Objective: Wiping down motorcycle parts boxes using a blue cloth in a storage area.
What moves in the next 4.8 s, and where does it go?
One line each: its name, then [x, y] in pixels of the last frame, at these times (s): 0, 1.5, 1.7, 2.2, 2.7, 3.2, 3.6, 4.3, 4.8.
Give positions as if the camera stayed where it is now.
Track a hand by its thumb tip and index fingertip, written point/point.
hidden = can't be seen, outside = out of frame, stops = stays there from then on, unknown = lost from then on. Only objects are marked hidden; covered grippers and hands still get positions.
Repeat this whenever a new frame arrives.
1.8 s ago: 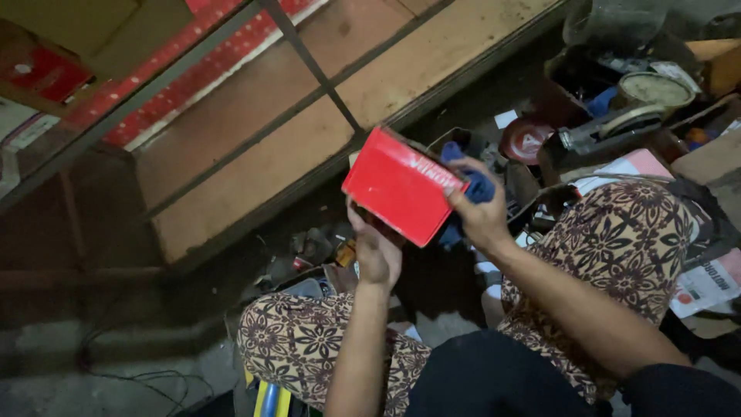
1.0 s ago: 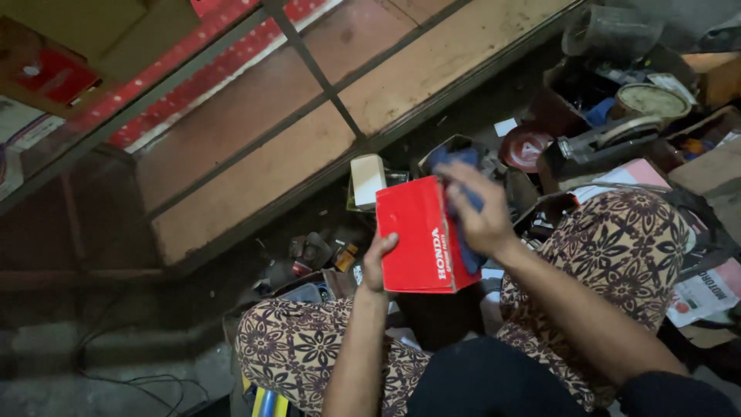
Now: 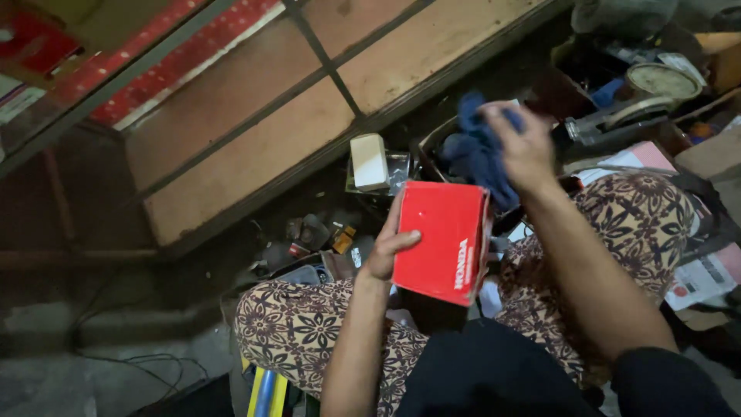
red Honda parts box: [441, 242] [428, 208] [413, 189] [414, 188] [411, 182] [411, 199] [412, 191] [417, 210] [412, 213]
blue cloth: [480, 153] [438, 132] [494, 125] [457, 153] [485, 133] [437, 194] [415, 235] [454, 178] [458, 164]
left hand: [416, 240]/[416, 186] [407, 213]/[375, 165] [385, 204]/[379, 168] [380, 192]/[365, 172] [375, 204]/[396, 181] [372, 212]/[405, 189] [363, 209]/[405, 189] [383, 220]/[409, 198] [368, 222]/[392, 197]
right hand: [484, 120]/[476, 118] [452, 159]/[434, 124] [487, 129]/[498, 101] [451, 171]/[459, 141] [492, 129]/[470, 123] [434, 223]/[424, 195] [420, 257]/[414, 219] [443, 199]/[440, 177] [445, 186]/[446, 166]

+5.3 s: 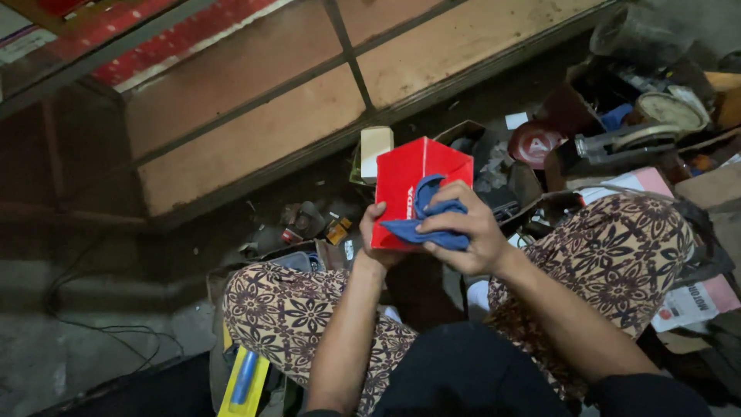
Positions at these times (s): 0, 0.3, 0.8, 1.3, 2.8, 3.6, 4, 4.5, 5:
red Honda parts box: [419, 185] [431, 215] [411, 202] [389, 179] [395, 190] [432, 220] [433, 222] [414, 205] [421, 214]
blue cloth: [430, 220] [467, 153] [467, 153] [420, 223] [451, 198] [477, 157] [482, 152] [458, 181] [461, 163]
left hand: [382, 203]/[422, 189] [392, 217]/[420, 198] [370, 213]/[397, 190] [354, 201]/[383, 170] [374, 209]/[368, 166] [403, 230]/[412, 180] [399, 227]/[420, 189] [375, 215]/[402, 191] [383, 217]/[410, 196]
right hand: [427, 243]/[423, 226] [454, 167]/[458, 151] [458, 160]/[464, 147] [417, 244]/[414, 230] [444, 194]/[443, 184] [477, 169]/[484, 157] [478, 161]/[484, 150] [446, 200]/[448, 187] [450, 187]/[456, 171]

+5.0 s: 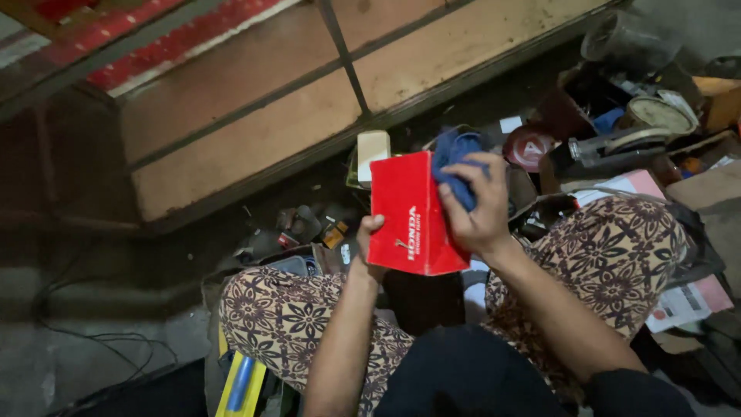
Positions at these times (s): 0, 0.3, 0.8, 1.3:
red Honda parts box: [417, 214] [417, 212] [427, 215] [350, 170]
blue cloth: [457, 163] [462, 157] [465, 158] [440, 244]
left hand: [379, 218]/[405, 197] [378, 217]/[407, 197] [392, 216]/[418, 198] [315, 202]/[333, 163]
right hand: [446, 187]/[452, 172] [449, 179]/[453, 165] [458, 175]/[462, 161] [445, 244]/[438, 232]

